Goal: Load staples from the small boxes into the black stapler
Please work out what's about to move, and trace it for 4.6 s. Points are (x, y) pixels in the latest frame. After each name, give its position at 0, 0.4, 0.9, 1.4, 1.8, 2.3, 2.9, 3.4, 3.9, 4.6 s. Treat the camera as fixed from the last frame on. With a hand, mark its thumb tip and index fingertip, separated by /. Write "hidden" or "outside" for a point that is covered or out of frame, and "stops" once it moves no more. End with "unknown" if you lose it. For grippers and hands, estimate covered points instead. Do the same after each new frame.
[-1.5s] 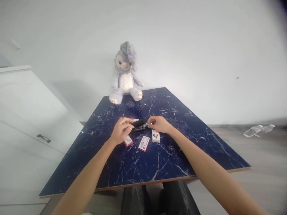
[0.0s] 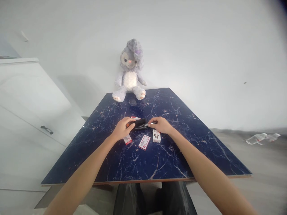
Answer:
right hand: (150, 125)/(149, 125) (150, 122)/(149, 123) (150, 121)/(151, 121) (149, 125)/(149, 125) (149, 125)/(148, 124) (150, 125)/(148, 125) (150, 124)/(147, 124) (150, 124)/(147, 125) (151, 120)/(147, 119) (149, 124)/(146, 123)

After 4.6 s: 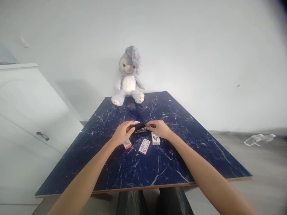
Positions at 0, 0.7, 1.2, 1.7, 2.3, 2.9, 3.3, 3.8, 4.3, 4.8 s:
left hand: (134, 128)/(136, 125) (134, 128)/(136, 125) (134, 127)/(136, 125) (134, 127)/(136, 125) (134, 127)/(136, 125) (131, 133)/(132, 127) stops
right hand: (149, 128)/(146, 127) (150, 126)/(147, 125) (150, 126)/(147, 126) (151, 126)/(146, 127) (151, 127)/(147, 128) (155, 127)/(151, 125) (153, 127)/(150, 126) (150, 128)/(149, 127) stops

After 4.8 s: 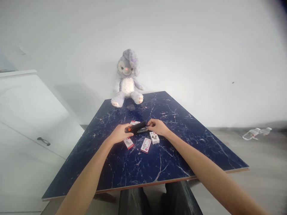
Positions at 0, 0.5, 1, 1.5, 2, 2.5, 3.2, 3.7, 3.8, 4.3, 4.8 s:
black stapler with orange button: (137, 128) (136, 127) (144, 128) stops
red and white staple box: (129, 143) (129, 143) (129, 143) (129, 143) (129, 143) (129, 143) (129, 143) (132, 143) (131, 141) (140, 132) (140, 132)
red and white staple box: (146, 145) (146, 145) (146, 145) (146, 145) (146, 145) (149, 145) (140, 131) (140, 136) stops
red and white staple box: (135, 123) (135, 123) (135, 123) (136, 127) (139, 134) (140, 140) stops
left hand: (133, 134)/(134, 129) (133, 134)/(134, 129) (138, 131)/(139, 122) (136, 130)/(137, 127) (139, 134)/(139, 134) (148, 150)/(141, 146) (141, 139)/(137, 134) (135, 141)/(130, 134) (133, 147)/(127, 138) (138, 138)/(139, 130) (141, 140)/(141, 124)
right hand: (149, 128)/(149, 126) (148, 128)/(149, 128) (148, 120)/(147, 128) (148, 120)/(147, 128) (148, 121)/(148, 130) (148, 123)/(149, 130) stops

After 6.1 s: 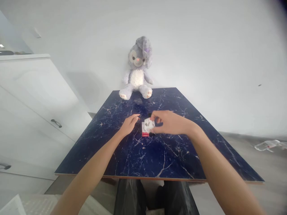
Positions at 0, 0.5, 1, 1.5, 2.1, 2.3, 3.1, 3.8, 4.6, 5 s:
black stapler with orange button: (152, 130) (152, 130) (151, 123) stops
red and white staple box: (145, 130) (145, 130) (145, 130) (145, 130) (145, 130) (148, 139) (145, 129) stops
small white box with black picture: (149, 124) (143, 120) (145, 119) stops
left hand: (137, 118)/(140, 115) (137, 121)/(142, 117) (140, 122)/(143, 121) (141, 128)/(141, 114) (141, 128)/(145, 121) (147, 133)/(145, 131) (148, 134)/(148, 128) (147, 135)/(149, 122) (145, 139)/(145, 116) (145, 139)/(146, 116)
right hand: (152, 129)/(151, 121) (148, 111)/(148, 110) (154, 113)/(151, 115) (155, 112)/(152, 115) (154, 112)/(153, 116) (154, 112)/(152, 117) (154, 112)/(152, 120) stops

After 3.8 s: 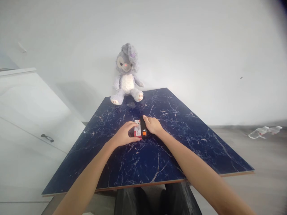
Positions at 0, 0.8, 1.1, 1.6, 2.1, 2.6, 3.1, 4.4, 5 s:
black stapler with orange button: (143, 127) (143, 127) (144, 127) (144, 127) (161, 115) (183, 112) (184, 111) (181, 110) (178, 107)
red and white staple box: (138, 131) (138, 132) (138, 132) (138, 132) (156, 122) (178, 115) (178, 114) (178, 114) (174, 112)
red and white staple box: (139, 137) (138, 138) (138, 138) (139, 138) (158, 128) (181, 121) (179, 119) (179, 119) (175, 117)
red and white staple box: (139, 139) (139, 140) (139, 140) (140, 140) (158, 129) (179, 122) stops
small white box with black picture: (137, 122) (138, 122) (137, 123) (137, 123) (153, 115) (175, 110) (175, 108) (175, 108) (170, 108)
left hand: (140, 139)/(140, 125) (138, 143)/(137, 119) (137, 143)/(137, 120) (139, 142)/(136, 119) (158, 132)/(153, 111) (178, 124)/(173, 106) (172, 135)/(178, 135) (173, 127)/(169, 114) (179, 120)/(170, 107)
right hand: (144, 115)/(144, 123) (144, 115)/(144, 123) (144, 115)/(144, 122) (142, 117)/(147, 125) (158, 116)/(162, 120) (190, 110)/(184, 111) (193, 112)/(187, 118) (184, 108)/(181, 113) (180, 109)/(180, 114)

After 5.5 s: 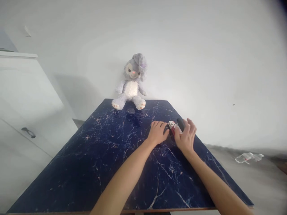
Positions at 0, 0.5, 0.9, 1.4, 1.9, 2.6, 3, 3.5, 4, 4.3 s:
black stapler with orange button: (180, 124) (180, 124) (180, 124) (180, 124) (182, 125) (136, 119) (120, 119) stops
red and white staple box: (175, 129) (175, 129) (175, 129) (175, 130) (175, 130) (127, 122) (112, 122) (109, 119) (112, 121) (114, 121)
red and white staple box: (179, 134) (180, 135) (180, 135) (177, 135) (175, 135) (128, 126) (122, 123) (115, 120) hidden hidden
red and white staple box: (180, 137) (180, 137) (180, 137) (177, 137) (175, 137) (127, 130) hidden hidden hidden hidden
small white box with black picture: (172, 124) (172, 124) (172, 124) (172, 123) (172, 123) (131, 116) (118, 115) (118, 113) (117, 115) (117, 116)
left hand: (168, 129)/(168, 123) (141, 124)/(139, 128) (124, 117)/(123, 120) (106, 117)/(104, 121) (109, 118)/(107, 123) (118, 124)/(119, 120) (116, 124)/(115, 118) (110, 120)/(109, 117) (112, 122)/(113, 118) (111, 122)/(112, 120)
right hand: (177, 129)/(182, 120) (147, 122)/(145, 115) (164, 124)/(162, 116) (173, 126)/(170, 123) (182, 126)/(181, 126) (132, 119)/(135, 119) (126, 110)/(127, 110) (121, 113)/(121, 112) (123, 109)/(120, 109) (122, 109)/(119, 113)

